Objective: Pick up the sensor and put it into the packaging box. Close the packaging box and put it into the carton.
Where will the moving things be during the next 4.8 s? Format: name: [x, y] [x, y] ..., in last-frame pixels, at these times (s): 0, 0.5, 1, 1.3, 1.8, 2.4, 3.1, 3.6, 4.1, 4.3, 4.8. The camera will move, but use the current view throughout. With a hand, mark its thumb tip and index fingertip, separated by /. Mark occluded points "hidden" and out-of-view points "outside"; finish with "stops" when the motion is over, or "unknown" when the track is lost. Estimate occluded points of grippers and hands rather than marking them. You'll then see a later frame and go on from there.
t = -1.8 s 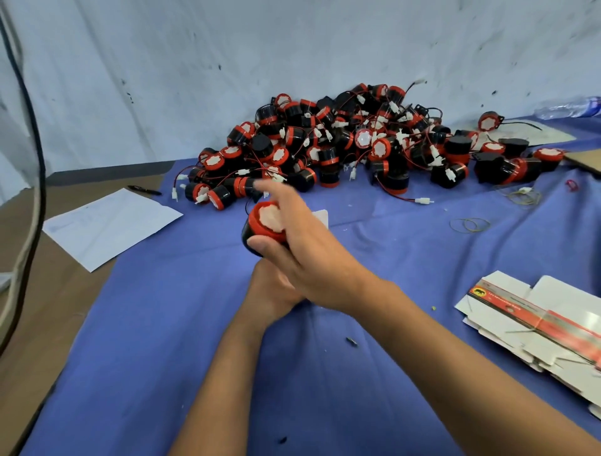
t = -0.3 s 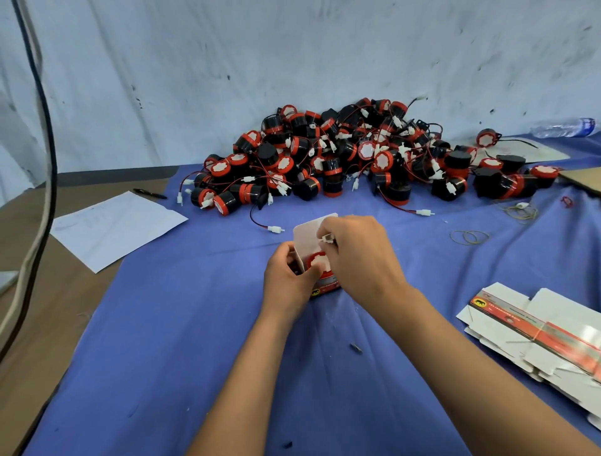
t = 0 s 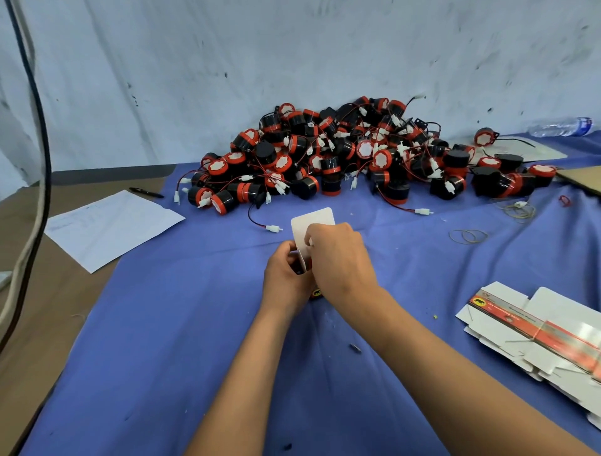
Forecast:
red and black round sensor: [302, 266] [302, 267] [304, 273] [302, 272] [330, 275] hidden hidden hidden hidden hidden hidden
red and white packaging box: [314, 259] [317, 260] [320, 264] [319, 263] [331, 277] [330, 280] [326, 278] [326, 278] [328, 273] stops
left hand: [321, 264]/[312, 256] [318, 268]/[312, 252] [330, 289]/[323, 256] [329, 290]/[321, 262] [315, 275]/[321, 255] [308, 276]/[319, 262] [332, 282]/[325, 254] [330, 297]/[317, 248] [319, 274]/[320, 267] [321, 282]/[319, 270] [323, 286]/[322, 276]
right hand: [330, 250]/[314, 244] [315, 250]/[306, 250] [328, 258]/[320, 266] [320, 272]/[323, 290] [345, 255]/[342, 256] [330, 298]/[336, 274] [330, 275]/[331, 261] [333, 275]/[330, 263] [345, 277]/[332, 264] [349, 281]/[332, 267] [360, 285]/[348, 280]

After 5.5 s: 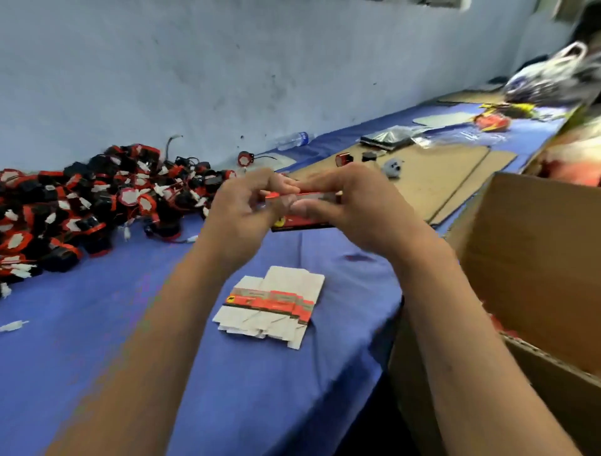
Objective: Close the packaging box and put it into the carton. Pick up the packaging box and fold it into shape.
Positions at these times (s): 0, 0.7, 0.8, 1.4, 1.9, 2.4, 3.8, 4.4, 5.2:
red and white packaging box: [302, 211] [476, 301] [476, 301] hidden hidden hidden hidden hidden hidden
red and white packaging box: [268, 301] [268, 301] [284, 302] [183, 295] [59, 326] [55, 339] [56, 350] [41, 354] [10, 362]
left hand: [291, 198]/[292, 198] [319, 258]/[318, 247] [283, 293]/[258, 280] [165, 266]/[176, 276] [60, 363]/[54, 330] [65, 357]/[72, 328] [71, 364]/[81, 303] [40, 340]/[40, 312] [21, 343]/[23, 322]
right hand: [291, 207]/[288, 198] [353, 228]/[352, 220] [307, 259]/[309, 255] [189, 330]/[200, 280] [53, 345]/[88, 313] [55, 348]/[92, 331] [51, 317]/[59, 357] [54, 324]/[56, 352] [31, 380]/[34, 332]

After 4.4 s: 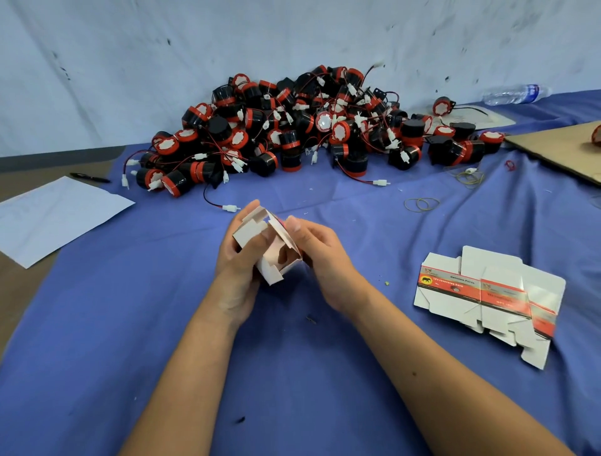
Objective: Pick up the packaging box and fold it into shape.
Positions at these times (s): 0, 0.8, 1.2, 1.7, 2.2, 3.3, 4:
red and white packaging box: [269, 244] [246, 241] [271, 234] [262, 235] [243, 231] [291, 238] [281, 233]
left hand: [275, 232]/[265, 205] [254, 228]/[249, 209] [230, 209]/[266, 199] [249, 212]/[259, 208] [240, 214]/[236, 202] [259, 219]/[275, 199] [251, 217]/[276, 215]
right hand: [285, 222]/[273, 246] [261, 264]/[263, 222] [278, 252]/[281, 220] [254, 263]/[275, 229] [248, 254]/[258, 232] [289, 232]/[284, 221] [280, 237]/[278, 213]

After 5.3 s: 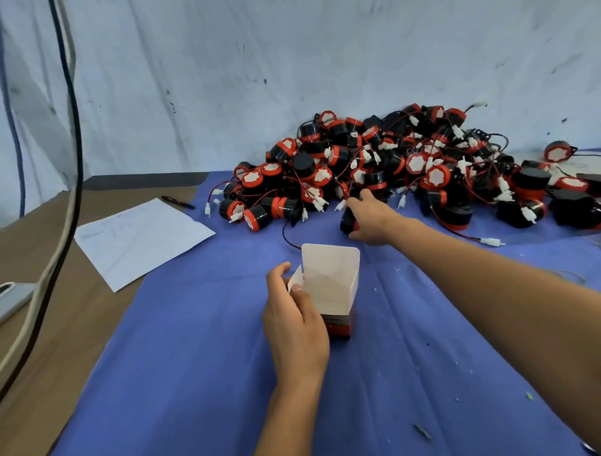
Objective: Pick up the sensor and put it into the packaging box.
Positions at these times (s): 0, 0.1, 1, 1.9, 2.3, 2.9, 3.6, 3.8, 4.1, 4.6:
red and white packaging box: [328, 296] [332, 303] [393, 408] [375, 322] [380, 333] [371, 315] [376, 314] [380, 316] [376, 314] [375, 310]
red and black round sensor: [353, 221] [356, 229] [492, 225] [502, 193] [369, 292] [369, 326] [367, 318] [375, 325] [371, 322] [376, 327]
left hand: [287, 287]/[289, 265] [287, 286]/[291, 267] [379, 348]/[394, 312] [344, 311]/[339, 315] [382, 350]/[374, 291] [375, 361]/[363, 299] [357, 305]/[356, 297] [370, 307]/[355, 300] [367, 308]/[373, 304] [361, 307]/[371, 301]
right hand: [351, 234]/[352, 211] [350, 243]/[360, 221] [491, 210]/[469, 239] [510, 175]/[461, 189] [360, 296]/[362, 274] [371, 324]/[362, 317] [443, 294]/[441, 275] [401, 291]/[397, 297] [384, 300]/[382, 309] [391, 306]/[381, 310]

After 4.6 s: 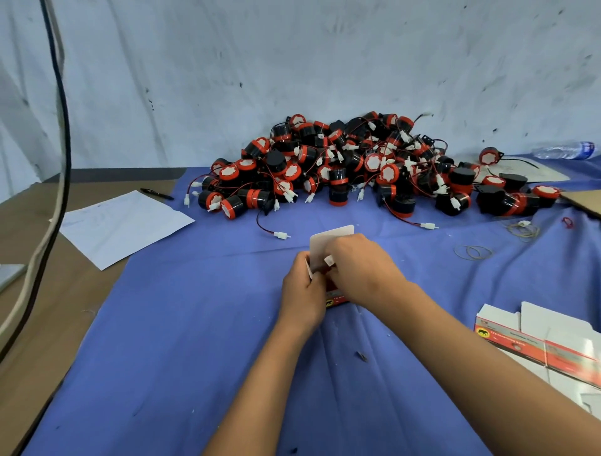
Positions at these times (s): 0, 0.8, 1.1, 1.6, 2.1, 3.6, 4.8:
red and white packaging box: [329, 273] [334, 272] [332, 269] [337, 258] [336, 272] [344, 274] [338, 290]
red and black round sensor: [328, 282] [324, 274] [319, 273] [321, 273] [319, 274] [325, 278] hidden
left hand: [319, 273]/[327, 267] [334, 272]/[333, 266] [334, 267]/[332, 269] [340, 275]/[336, 264] [337, 276]/[340, 263] [333, 301]/[328, 264] [329, 282]/[326, 269]
right hand: [341, 268]/[333, 271] [352, 263]/[349, 260] [339, 254]/[339, 266] [334, 273]/[325, 283] [321, 244]/[323, 270] [336, 277]/[342, 283] [354, 276]/[343, 270]

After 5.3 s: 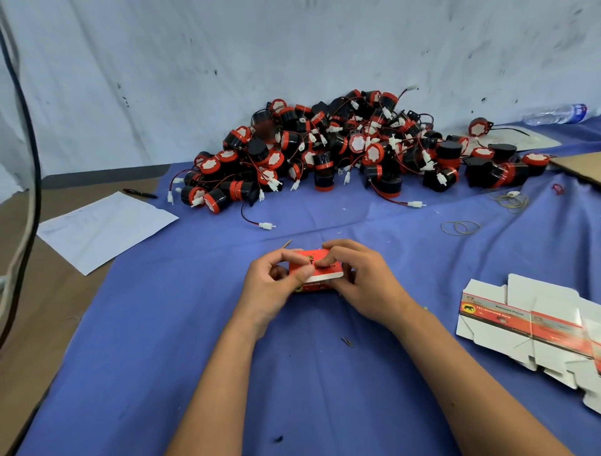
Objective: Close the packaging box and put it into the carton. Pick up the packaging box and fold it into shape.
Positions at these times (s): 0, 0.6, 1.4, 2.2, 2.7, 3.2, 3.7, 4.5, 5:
left hand: [308, 266]/[305, 265] [312, 276]/[310, 263] [322, 296]/[310, 249] [314, 284]/[303, 247] [307, 264]/[309, 257] [302, 273]/[302, 271] [305, 273]/[304, 269] outside outside
right hand: [326, 280]/[322, 269] [319, 284]/[319, 267] [314, 270]/[312, 253] [325, 268]/[323, 263] [334, 265]/[330, 261] [327, 270]/[334, 272] [322, 273]/[328, 273] unknown

